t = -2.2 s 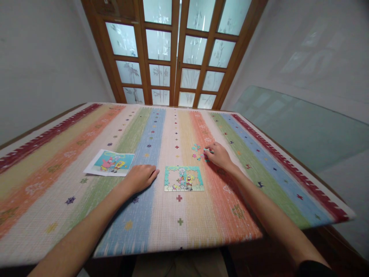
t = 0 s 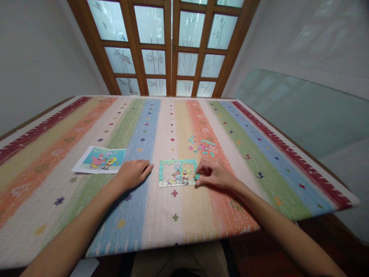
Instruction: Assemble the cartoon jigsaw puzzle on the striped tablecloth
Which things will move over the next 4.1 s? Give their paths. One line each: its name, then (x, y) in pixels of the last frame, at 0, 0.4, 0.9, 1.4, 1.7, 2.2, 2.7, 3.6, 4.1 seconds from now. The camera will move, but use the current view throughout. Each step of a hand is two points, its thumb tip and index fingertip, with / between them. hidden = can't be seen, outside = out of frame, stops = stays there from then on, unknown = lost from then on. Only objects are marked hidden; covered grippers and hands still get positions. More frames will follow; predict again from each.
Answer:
right hand: (194, 184)/(198, 176) (192, 181)/(195, 175) (193, 184)/(195, 177) (196, 178)/(194, 177) (196, 178)/(193, 176) (197, 179)/(194, 178) (196, 178)/(193, 177) (195, 178)/(195, 176) (195, 174)/(196, 175)

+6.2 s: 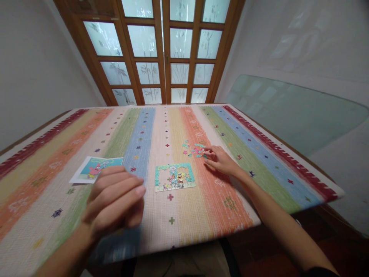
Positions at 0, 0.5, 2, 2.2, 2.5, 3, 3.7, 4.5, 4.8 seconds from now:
left hand: (140, 193)/(146, 190) (151, 158)/(153, 150) (151, 163)/(154, 156) (151, 163)/(153, 155) (152, 164)/(155, 160) stops
right hand: (205, 160)/(201, 152) (205, 151)/(202, 146) (209, 157)/(207, 158) (210, 152)/(205, 150) (209, 152)/(205, 150) (209, 153)/(205, 151) (204, 157)/(199, 154) (203, 159)/(198, 157) (202, 160)/(196, 157)

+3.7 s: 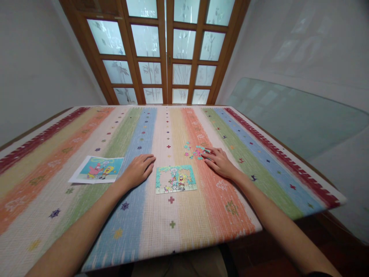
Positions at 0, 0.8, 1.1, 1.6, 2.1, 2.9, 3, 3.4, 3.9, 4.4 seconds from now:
small turquoise puzzle piece: hidden hidden (200, 159) (200, 161) (199, 162) (198, 163) (199, 164) (189, 167) (163, 179) (161, 182)
right hand: (206, 160)/(200, 156) (205, 161)/(200, 159) (203, 163)/(198, 159) (202, 163)/(200, 162) (201, 163)/(201, 163) (200, 163)/(201, 164) (200, 162)/(200, 162) (191, 167)/(188, 168) (164, 181)/(161, 182) (163, 183)/(160, 184)

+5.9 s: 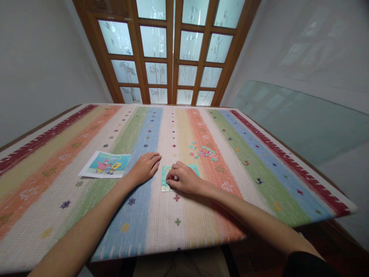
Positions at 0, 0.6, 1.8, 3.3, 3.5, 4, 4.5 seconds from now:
small turquoise puzzle piece: hidden (193, 156) (194, 157) (191, 179) (190, 181) stops
right hand: (167, 182)/(167, 183) (191, 159)/(190, 159) (195, 157)/(197, 157) (193, 181)/(191, 184) (192, 183)/(191, 185) (196, 188)/(192, 189) (192, 194)/(194, 196)

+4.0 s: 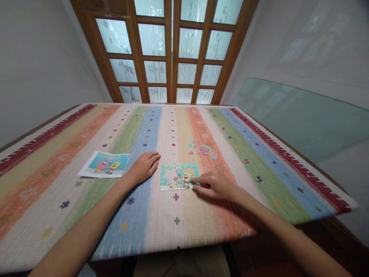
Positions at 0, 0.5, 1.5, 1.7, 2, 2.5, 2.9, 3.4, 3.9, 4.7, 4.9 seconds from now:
small turquoise puzzle piece: hidden hidden hidden (212, 151) (212, 151) (211, 151) (206, 154) (189, 164) (188, 168) stops
right hand: (195, 187)/(191, 187) (191, 192)/(194, 195) (199, 180)/(195, 182) (207, 165)/(205, 166) (214, 153)/(213, 153) (213, 152)/(214, 153) (206, 152)/(205, 153) (191, 166)/(188, 166) (189, 168)/(188, 171) (191, 167)/(191, 170) (191, 170)/(190, 173)

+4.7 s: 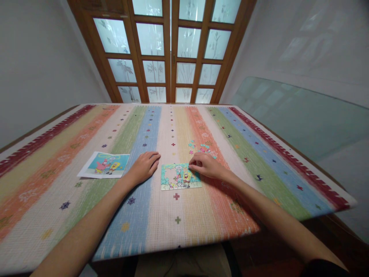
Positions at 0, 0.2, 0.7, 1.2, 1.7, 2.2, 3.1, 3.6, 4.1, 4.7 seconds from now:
small turquoise puzzle piece: hidden hidden (207, 147) (207, 147) (206, 146) (201, 149) (185, 167) stops
right hand: (190, 167)/(190, 170) (190, 169)/(190, 173) (192, 175)/(190, 178) (206, 148)/(204, 149) (208, 148)/(207, 150) (201, 149)/(203, 149) (188, 169)/(184, 171) stops

